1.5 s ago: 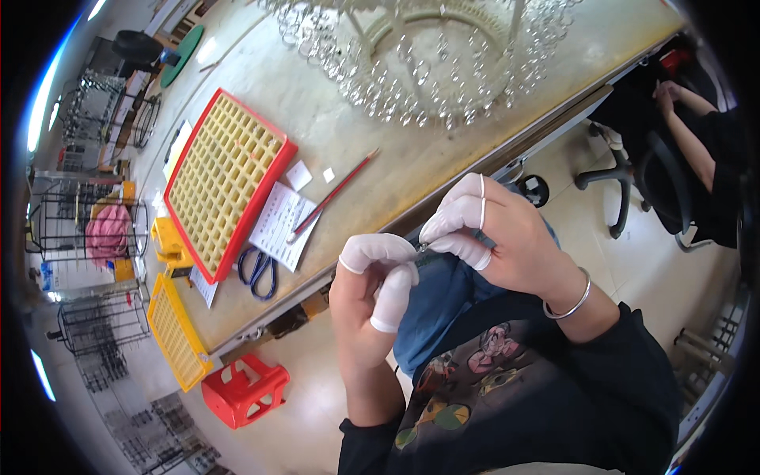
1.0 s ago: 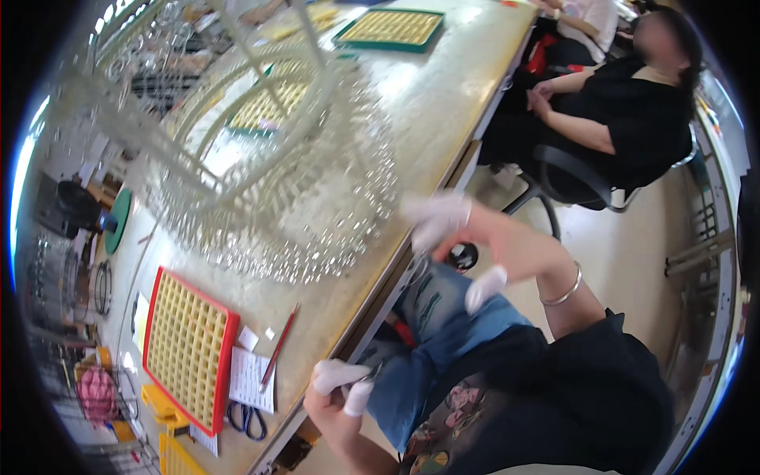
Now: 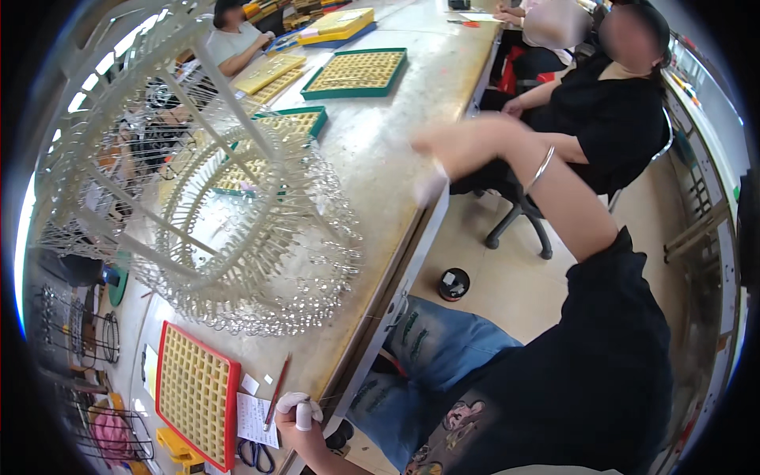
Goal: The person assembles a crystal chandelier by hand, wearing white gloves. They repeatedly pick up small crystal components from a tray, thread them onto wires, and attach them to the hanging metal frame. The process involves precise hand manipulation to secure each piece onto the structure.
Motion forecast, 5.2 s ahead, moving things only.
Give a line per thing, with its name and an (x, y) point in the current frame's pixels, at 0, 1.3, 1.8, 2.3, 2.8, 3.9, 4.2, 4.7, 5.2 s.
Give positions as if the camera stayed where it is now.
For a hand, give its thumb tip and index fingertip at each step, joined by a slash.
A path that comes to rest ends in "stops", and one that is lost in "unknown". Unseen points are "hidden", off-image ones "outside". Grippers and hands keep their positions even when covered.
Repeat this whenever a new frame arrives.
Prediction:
thin silver chain: (368, 318) (401, 319) (383, 346) (345, 401) (370, 402) (300, 356) (282, 320) (233, 187) (220, 151)
left hand: (306, 401)/(302, 399) (307, 396)/(305, 389) (307, 398)/(305, 393) (376, 404)/(368, 393) (358, 411)/(350, 405) (251, 420)/(243, 424) (275, 392)/(260, 390) (322, 343)/(308, 334) (308, 317)/(295, 313)
right hand: (425, 191)/(403, 139) (532, 323)/(506, 326) (484, 297)/(480, 305) (396, 411)/(354, 377) (388, 387)/(385, 390) (382, 245)/(380, 252) (344, 94)/(315, 96) outside outside

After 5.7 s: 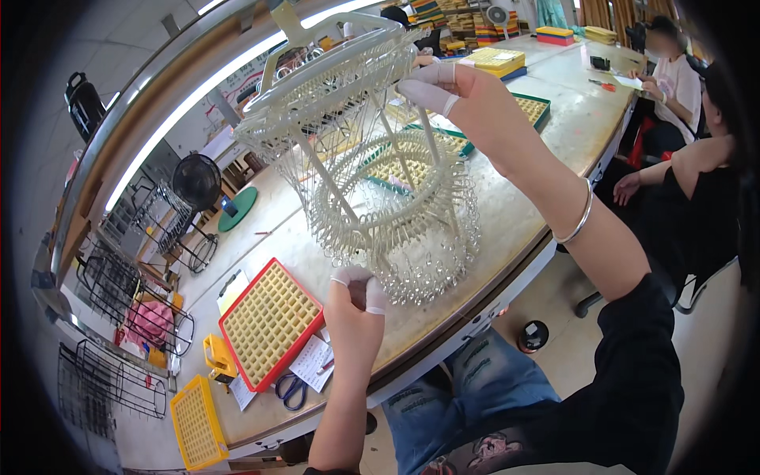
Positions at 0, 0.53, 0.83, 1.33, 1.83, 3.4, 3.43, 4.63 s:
thin silver chain: (380, 178) (377, 187) (360, 187) (363, 191) (366, 197) (388, 201) (385, 203) (362, 210)
left hand: (374, 282)/(367, 275) (373, 272)/(368, 269) (350, 265)/(344, 262) (340, 258)/(335, 255) (341, 266)/(336, 263) (348, 268)/(345, 263) (346, 271)/(343, 266) (341, 257)/(335, 253)
right hand: (409, 91)/(408, 91) (402, 119)/(406, 119) (395, 111)/(398, 108) (393, 114)/(398, 118) (399, 103)/(395, 106) (445, 129)/(427, 127) (440, 130)/(424, 130) (388, 156)/(386, 146)

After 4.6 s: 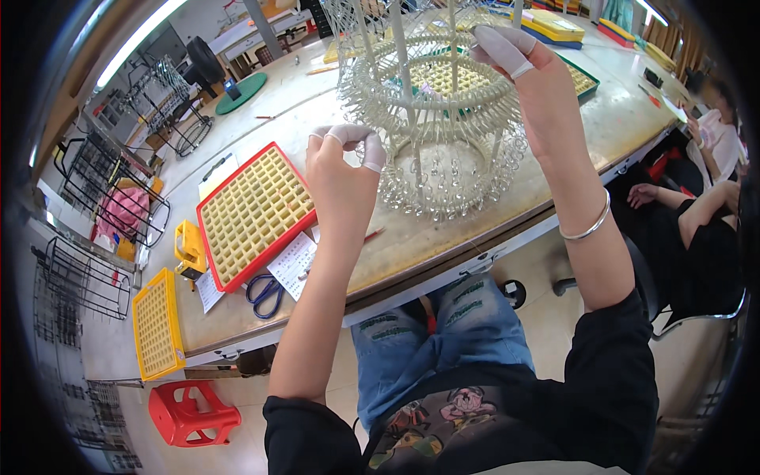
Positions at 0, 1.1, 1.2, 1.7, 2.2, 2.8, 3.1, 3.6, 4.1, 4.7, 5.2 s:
thin silver chain: (422, 89) (441, 50) (442, 52) (433, 54) (437, 50) (456, 50) hidden hidden hidden hidden hidden
thin silver chain: hidden hidden hidden hidden hidden hidden hidden (290, 188) (278, 180) (345, 228) (356, 256)
left hand: (372, 140)/(365, 135) (343, 233)/(343, 225) (345, 233)/(345, 225) (349, 234)/(349, 225) (349, 235)/(351, 227) (349, 234)/(348, 225) (346, 232)/(344, 223) (290, 184)/(289, 181) (281, 176)/(278, 176) (323, 230)/(315, 207) (248, 272)/(251, 277)
right hand: (484, 37)/(474, 32) (512, 19)/(499, 18) (516, 20)/(500, 19) (501, 32)/(486, 27) (516, 29)/(498, 22) (524, 30)/(516, 16) (469, 97)/(471, 90) (443, 93)/(451, 88) (428, 100)/(439, 81) (358, 270)/(349, 231) (486, 222)/(463, 241)

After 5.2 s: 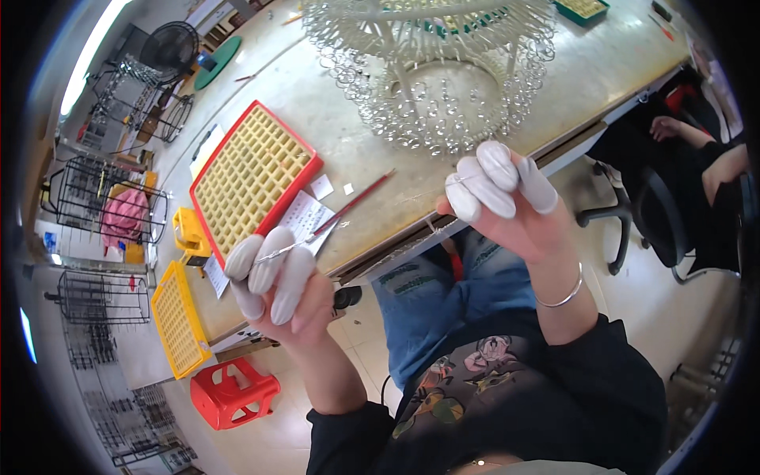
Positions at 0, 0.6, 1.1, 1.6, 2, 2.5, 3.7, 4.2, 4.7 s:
thin silver chain: (356, 223) (464, 185) (421, 217) (377, 226) (373, 217) (372, 211) (428, 224) (426, 233) (420, 229)
left hand: (230, 265)/(232, 274) (291, 279)/(295, 265) (231, 278)/(227, 268) (209, 291)/(203, 282) (202, 286)/(198, 277) (204, 284)/(201, 272) (417, 238)/(414, 220) (412, 236)/(410, 221) (390, 235)/(394, 221)
right hand: (525, 158)/(497, 185) (640, 111)/(626, 109) (602, 163)/(598, 160) (608, 139)/(602, 139) (615, 131)/(607, 127) (617, 125)/(606, 121) (438, 227)/(415, 185) (435, 235)/(427, 229) (437, 230)/(433, 226)

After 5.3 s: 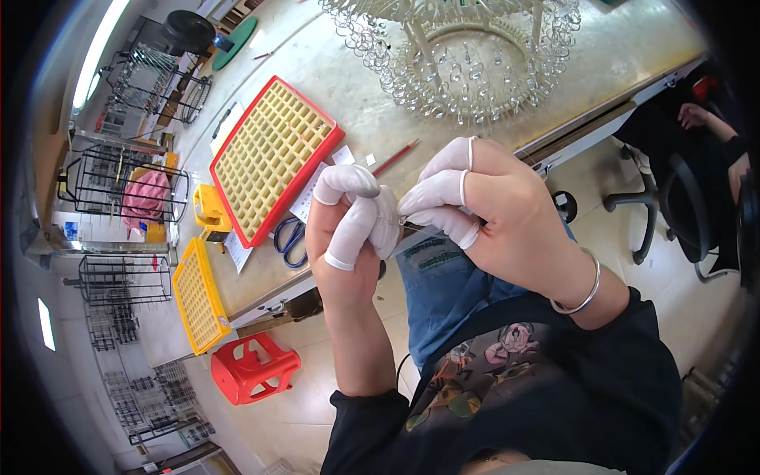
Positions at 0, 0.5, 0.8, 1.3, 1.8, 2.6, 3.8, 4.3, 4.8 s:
thin silver chain: (401, 221) (398, 220) (397, 224) (399, 232) (410, 215) outside outside outside outside
left hand: (365, 202)/(364, 183) (370, 207)/(366, 188) (372, 213)/(369, 197) (374, 221)/(373, 206) (387, 230)/(382, 212) (413, 115)/(409, 108) (489, 73)/(480, 60) (462, 78)/(459, 68) (462, 85)/(458, 70)
right hand: (428, 215)/(424, 204) (424, 222)/(424, 210) (425, 223)/(419, 211) (427, 231)/(426, 221) (437, 211)/(436, 193) unknown

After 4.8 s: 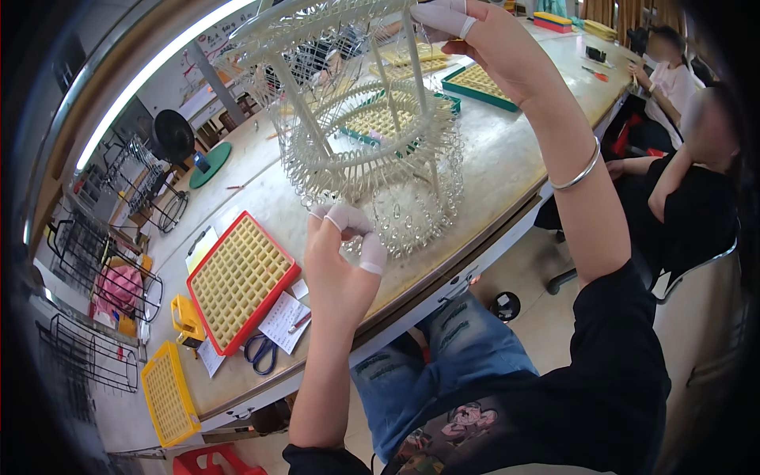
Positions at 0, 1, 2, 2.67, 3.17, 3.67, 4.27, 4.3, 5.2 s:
thin silver chain: (386, 113) (351, 138) (353, 136) (377, 97) (382, 97) (380, 99) hidden hidden hidden
left hand: (368, 239)/(365, 230) (328, 215)/(324, 212) (320, 218)/(314, 216) (325, 282)/(324, 277) (327, 283)/(326, 278) unknown
right hand: (429, 22)/(416, 18) (405, 6)/(400, 15) (410, 3)/(403, 13) (422, 11)/(409, 12) (430, 24)/(424, 15) (421, 18)/(410, 14) (395, 114)/(396, 100) (386, 133)/(387, 117) (355, 158)/(358, 148)

